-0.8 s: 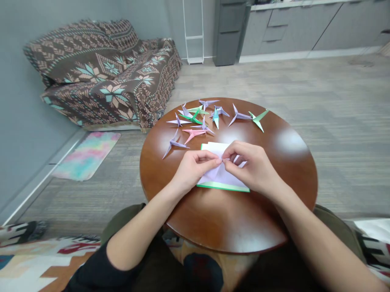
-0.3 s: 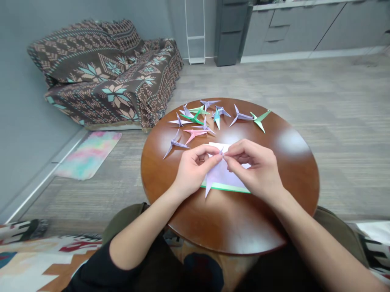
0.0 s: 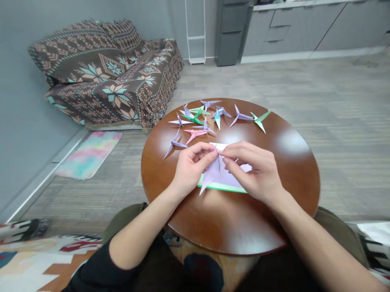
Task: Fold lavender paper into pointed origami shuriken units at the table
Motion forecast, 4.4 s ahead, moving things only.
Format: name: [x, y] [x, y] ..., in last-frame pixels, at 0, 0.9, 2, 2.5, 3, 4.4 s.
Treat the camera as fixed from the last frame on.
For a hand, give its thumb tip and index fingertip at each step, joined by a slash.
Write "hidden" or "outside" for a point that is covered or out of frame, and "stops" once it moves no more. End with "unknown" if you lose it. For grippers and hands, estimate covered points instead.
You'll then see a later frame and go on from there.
lavender pointed origami piece: [213, 166] [218, 151] [211, 154] [219, 171] [218, 171] [220, 169]
left hand: [221, 154]/[217, 153] [218, 157]/[223, 160] [217, 156]/[220, 157] [225, 159]/[222, 160] [223, 160]/[219, 161] [225, 157]/[220, 158]
right hand: [226, 160]/[219, 159] [222, 162]/[227, 166] [231, 151]/[233, 157] [225, 159]/[229, 164] [222, 160]/[226, 159] [222, 157]/[226, 161]

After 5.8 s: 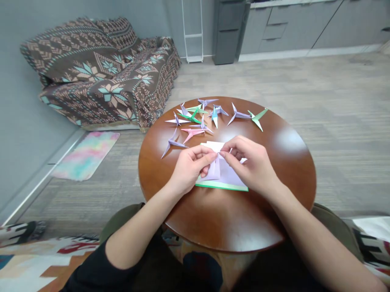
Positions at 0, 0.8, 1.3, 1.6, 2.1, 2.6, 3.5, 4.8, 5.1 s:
lavender pointed origami piece: [215, 165] [210, 152] [212, 153] [214, 154] [213, 156] [216, 131] stops
folded lavender paper sheet: [226, 174] [226, 174] [226, 174] [226, 174] [226, 174] [226, 174] [224, 165] [237, 172] [238, 171]
left hand: [222, 154]/[214, 159] [215, 151]/[209, 155] [220, 155]/[210, 158] [216, 157]/[214, 154] [209, 159]/[211, 151] [214, 179]/[216, 157] [215, 168]/[216, 150] [210, 156]/[216, 139] [208, 152]/[215, 137]
right hand: [223, 154]/[225, 158] [220, 163]/[214, 160] [216, 173]/[215, 177] [224, 150]/[226, 154] [215, 158]/[217, 161] [217, 129]/[218, 131] [225, 170]/[224, 152] [227, 164]/[229, 154] [228, 162]/[230, 154]

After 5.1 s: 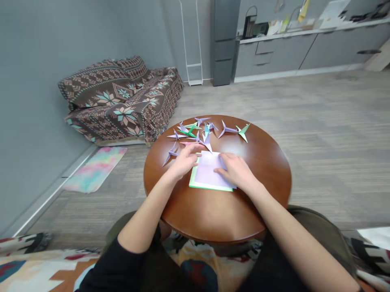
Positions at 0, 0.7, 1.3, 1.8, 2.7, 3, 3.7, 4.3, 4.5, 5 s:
folded lavender paper sheet: [213, 170] [218, 171] [220, 172] [225, 172] [228, 174] [235, 174] [253, 158] [246, 158] [242, 162] [214, 167]
stack of green paper: [209, 183] [209, 183] [209, 183] [209, 183] [209, 183] [213, 165] [236, 149] stops
left hand: [198, 160]/[204, 148] [204, 161]/[206, 152] [211, 177]/[216, 162] [214, 180]/[219, 164] [205, 191]/[207, 166] [212, 185]/[214, 167] [234, 167]/[236, 152] [230, 161]/[232, 149] [226, 158]/[231, 155] [203, 143]/[215, 152]
right hand: [216, 169]/[219, 162] [210, 172]/[209, 157] [218, 170]/[216, 169] [219, 175]/[219, 157] [226, 168]/[225, 171] [225, 173]/[224, 162] [242, 169]/[242, 152] [240, 163]/[240, 153] [237, 163]/[237, 151] [216, 169]/[223, 173]

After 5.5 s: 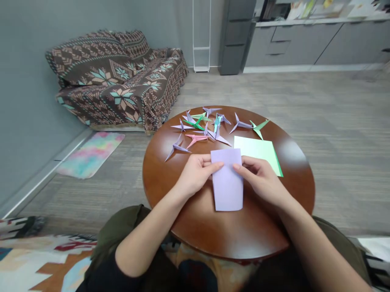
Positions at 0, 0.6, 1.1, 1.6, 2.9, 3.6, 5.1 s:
left hand: [228, 164]/[229, 163] [227, 165]/[227, 167] [222, 161]/[221, 153] [222, 161]/[221, 150] [218, 158]/[217, 152] [209, 161]/[212, 159] [225, 184]/[223, 164]
right hand: [231, 165]/[226, 170] [230, 166]/[240, 178] [233, 162]/[233, 170] [232, 163]/[237, 175] [227, 173]/[228, 178] [225, 185]/[227, 163] [233, 181]/[238, 171]

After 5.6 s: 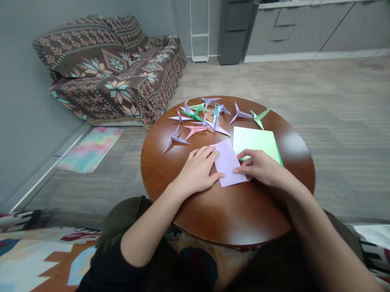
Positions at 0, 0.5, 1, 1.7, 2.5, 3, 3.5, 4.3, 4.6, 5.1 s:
folded lavender paper sheet: [228, 163] [230, 169] [232, 172] [233, 172] [222, 163] stops
left hand: [223, 175]/[221, 154] [226, 184]/[221, 160] [227, 188]/[222, 161] [228, 187]/[222, 160] [219, 175]/[214, 153] stops
right hand: [232, 171]/[238, 164] [232, 168]/[236, 156] [231, 165]/[237, 157] [233, 165]/[237, 158] [227, 176]/[226, 159] [225, 176]/[224, 160] [220, 177]/[225, 161] [230, 178]/[235, 170] stops

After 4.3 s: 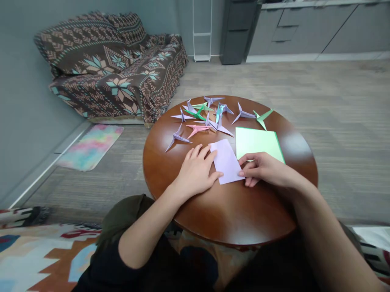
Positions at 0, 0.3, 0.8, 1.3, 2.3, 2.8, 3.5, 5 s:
right hand: [234, 177]/[238, 170] [233, 177]/[238, 169] [232, 178]/[239, 169] [233, 178]/[239, 170] [232, 178]/[239, 170] [232, 178]/[239, 171] [227, 170]/[221, 162] [230, 155]/[230, 148]

